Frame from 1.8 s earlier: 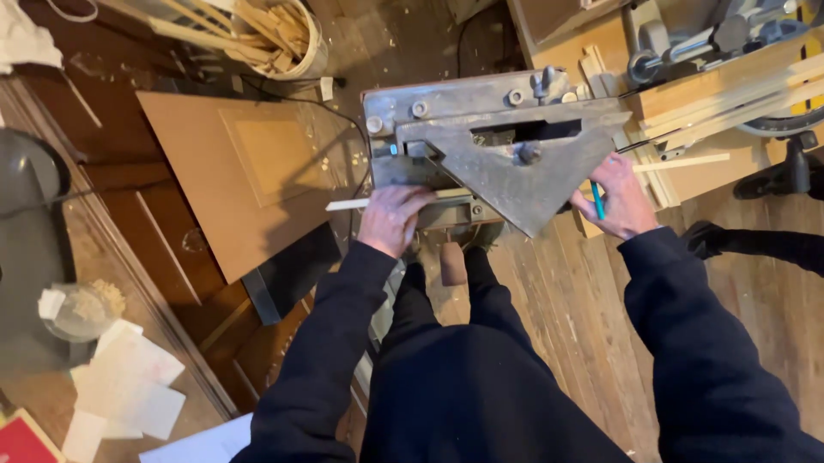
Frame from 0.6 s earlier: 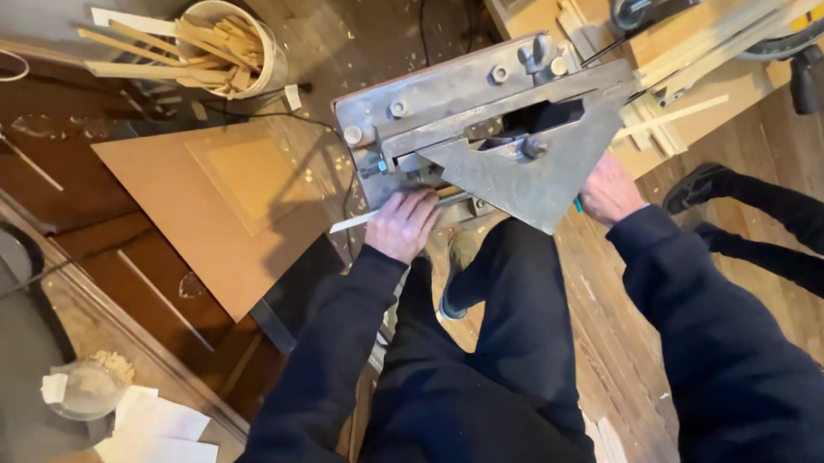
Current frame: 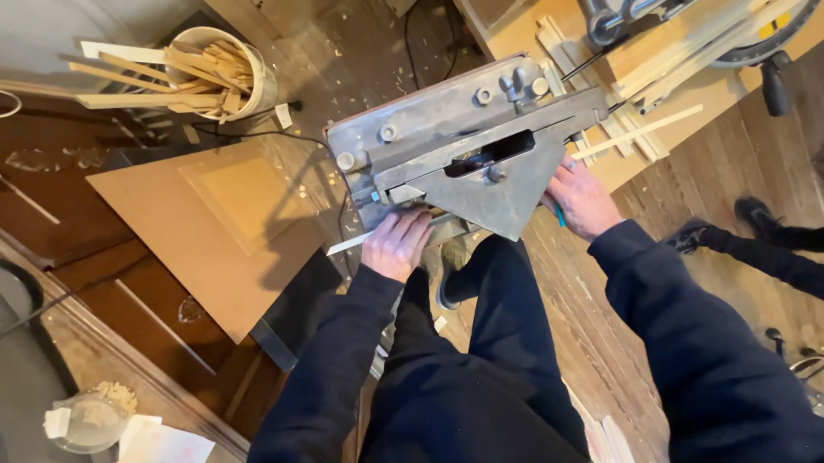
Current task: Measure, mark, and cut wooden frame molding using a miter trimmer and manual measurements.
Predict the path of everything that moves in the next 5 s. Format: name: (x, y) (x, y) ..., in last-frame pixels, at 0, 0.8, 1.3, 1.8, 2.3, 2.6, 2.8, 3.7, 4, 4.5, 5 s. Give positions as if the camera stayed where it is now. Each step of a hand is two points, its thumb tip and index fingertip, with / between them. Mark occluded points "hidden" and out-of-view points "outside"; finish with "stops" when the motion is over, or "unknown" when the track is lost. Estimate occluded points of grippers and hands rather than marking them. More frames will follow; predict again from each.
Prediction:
teal pencil: (559, 213) (561, 192) (564, 170) (705, 70) (750, 31) (606, 146) (579, 151) (571, 151) (571, 151) (570, 151) (570, 158)
short wooden molding strip: (386, 233) (392, 227) (386, 238) (354, 234) (353, 233) (368, 231) (372, 227) (368, 226) (368, 227) (366, 223) (367, 233)
wooden molding offcut: (624, 136) (628, 139) (628, 147) (666, 105) (708, 75) hidden hidden hidden hidden hidden hidden
left hand: (428, 227)/(427, 213) (431, 232)/(430, 221) (438, 226)/(437, 214) (415, 225)/(410, 215) (413, 235)/(415, 217) (428, 224)/(426, 220) (434, 221)/(433, 209) (429, 216)/(425, 210) (430, 218)/(428, 209) (429, 214)/(428, 206) (428, 224)/(429, 211)
right hand: (536, 197)/(534, 183) (545, 193)/(540, 187) (548, 190)/(547, 177) (706, 108)/(691, 98) (739, 51)/(737, 45) (595, 117)/(589, 119) (574, 132)/(574, 133) (545, 130)/(559, 115) (554, 131)/(562, 118) (574, 123)/(576, 110) (567, 135)/(563, 136)

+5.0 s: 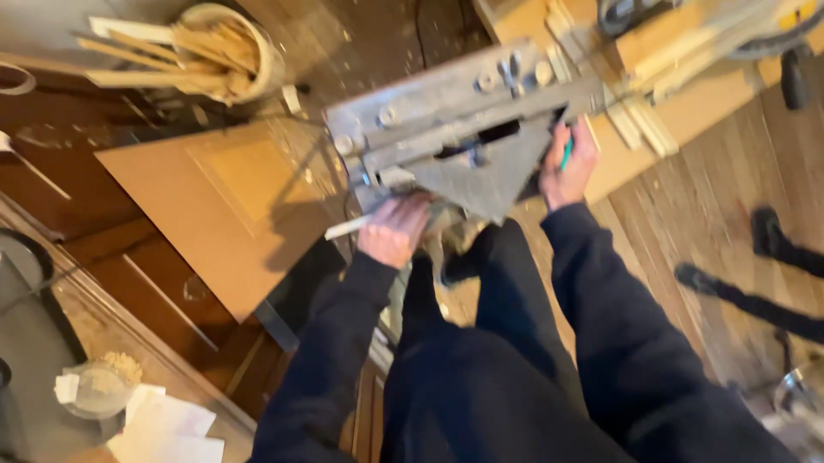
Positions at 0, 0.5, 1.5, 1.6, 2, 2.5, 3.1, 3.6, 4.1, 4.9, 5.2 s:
short wooden molding strip: (363, 223) (368, 215) (374, 218) (375, 215) (367, 218) (378, 214) (374, 212) (374, 214) (375, 216) (370, 214) (375, 210)
right hand: (563, 128)/(560, 129) (554, 121)/(559, 100) (580, 133)/(566, 130) (575, 138)/(572, 131) (568, 142)/(573, 134) (569, 130)/(569, 131) (558, 132)/(558, 134) (564, 133)/(560, 139) (566, 126)/(564, 131) (565, 137)/(569, 134) (560, 145)/(565, 139)

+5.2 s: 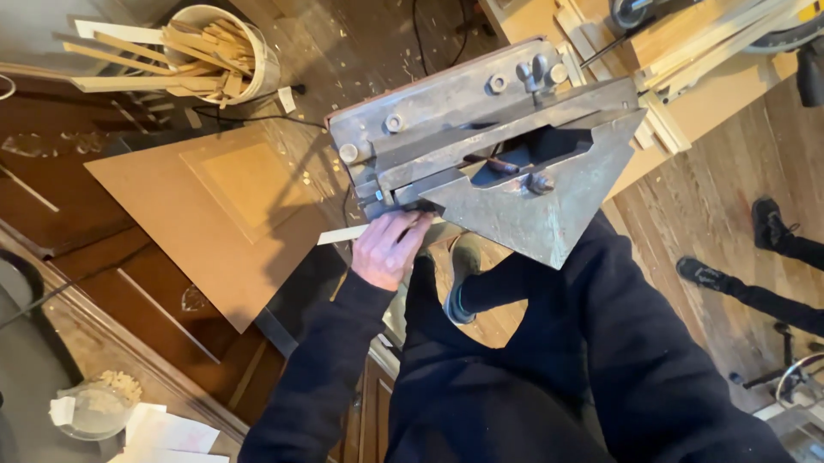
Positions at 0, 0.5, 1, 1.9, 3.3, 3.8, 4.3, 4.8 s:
teal pencil: hidden hidden hidden (628, 149) outside (742, 266) (739, 264) (737, 287)
short wooden molding strip: (373, 230) (383, 272) (417, 380) (666, 341) outside (763, 245) outside outside
short mitered wooden molding piece: (570, 64) (570, 64) (570, 64) (570, 64) outside (701, 195) (680, 175) (694, 191)
left hand: (418, 232)/(428, 216) (411, 274)/(421, 258) (433, 369)/(430, 359) (655, 337)/(651, 293) outside (739, 300)/(756, 214) unknown
right hand: (564, 156)/(570, 150) (556, 154)/(567, 142) (572, 142)/(577, 125) (594, 159)/(616, 138) (791, 449)/outside (648, 292)/(664, 210) (647, 287)/(677, 227) (653, 317)/(668, 267)

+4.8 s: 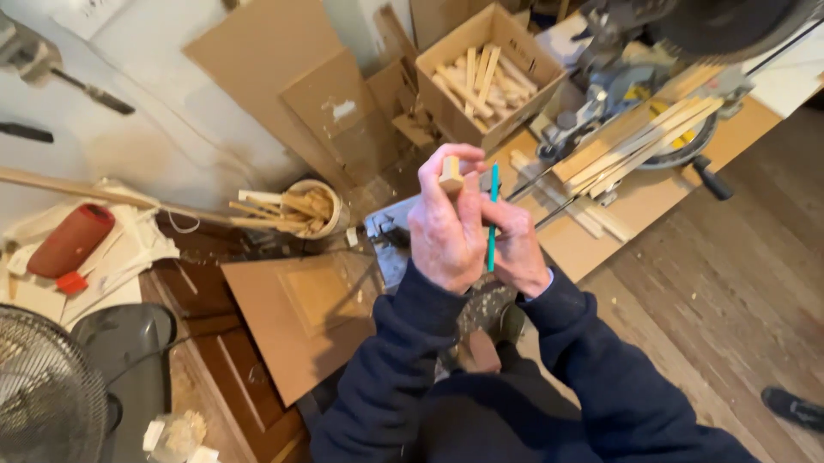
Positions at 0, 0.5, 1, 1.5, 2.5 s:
teal pencil: (492, 217) (604, 278) (733, 245) (785, 206) (672, 290)
short wooden molding strip: (449, 175) (560, 238) (576, 140) (525, 33) hidden
short mitered wooden molding piece: (457, 176) (564, 241) (692, 217) (735, 188) (610, 280)
left hand: (475, 175)/(462, 152) (551, 271)/(553, 247) (585, 154)/(569, 144) (548, 61)/(509, 55) (611, 299)/(603, 295)
right hand: (457, 234)/(459, 210) (558, 291)/(555, 266) (691, 259)/(682, 242) (747, 224)/(739, 208) (653, 300)/(650, 285)

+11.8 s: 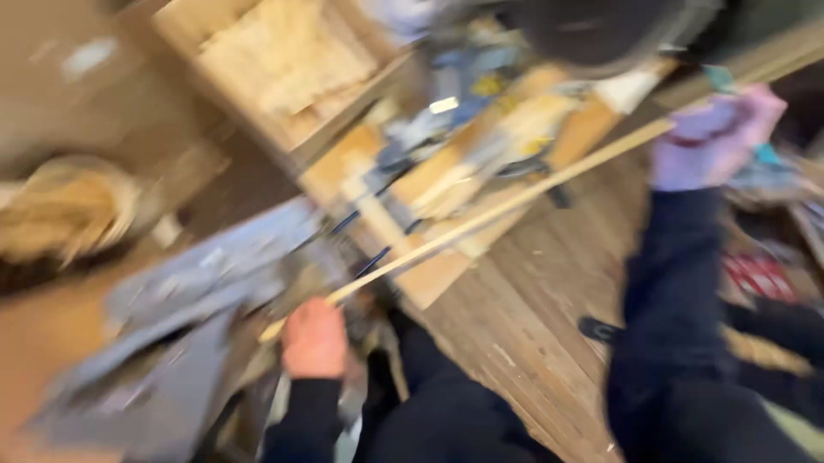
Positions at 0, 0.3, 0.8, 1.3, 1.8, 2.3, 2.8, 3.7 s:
teal pencil: (721, 82) (795, 116) (653, 155) (556, 182) (485, 202) (487, 199) (483, 199) (477, 204)
long wooden molding strip: (515, 202) (534, 167) (479, 208) (456, 222) (476, 217) (489, 209) (484, 208) (475, 220)
left hand: (339, 308)/(327, 303) (333, 286)/(321, 283) (350, 287)/(345, 285) (349, 287)/(332, 274) (358, 290)/(333, 279) (362, 311)/(335, 302) (373, 276)/(335, 270) (361, 284)/(344, 269)
right hand: (742, 85)/(725, 112) outside/(797, 135) (572, 103)/(559, 114) (519, 186)/(510, 178) (471, 223)/(473, 218) (471, 223)/(474, 218) (466, 226)/(473, 219) (460, 230)/(471, 229)

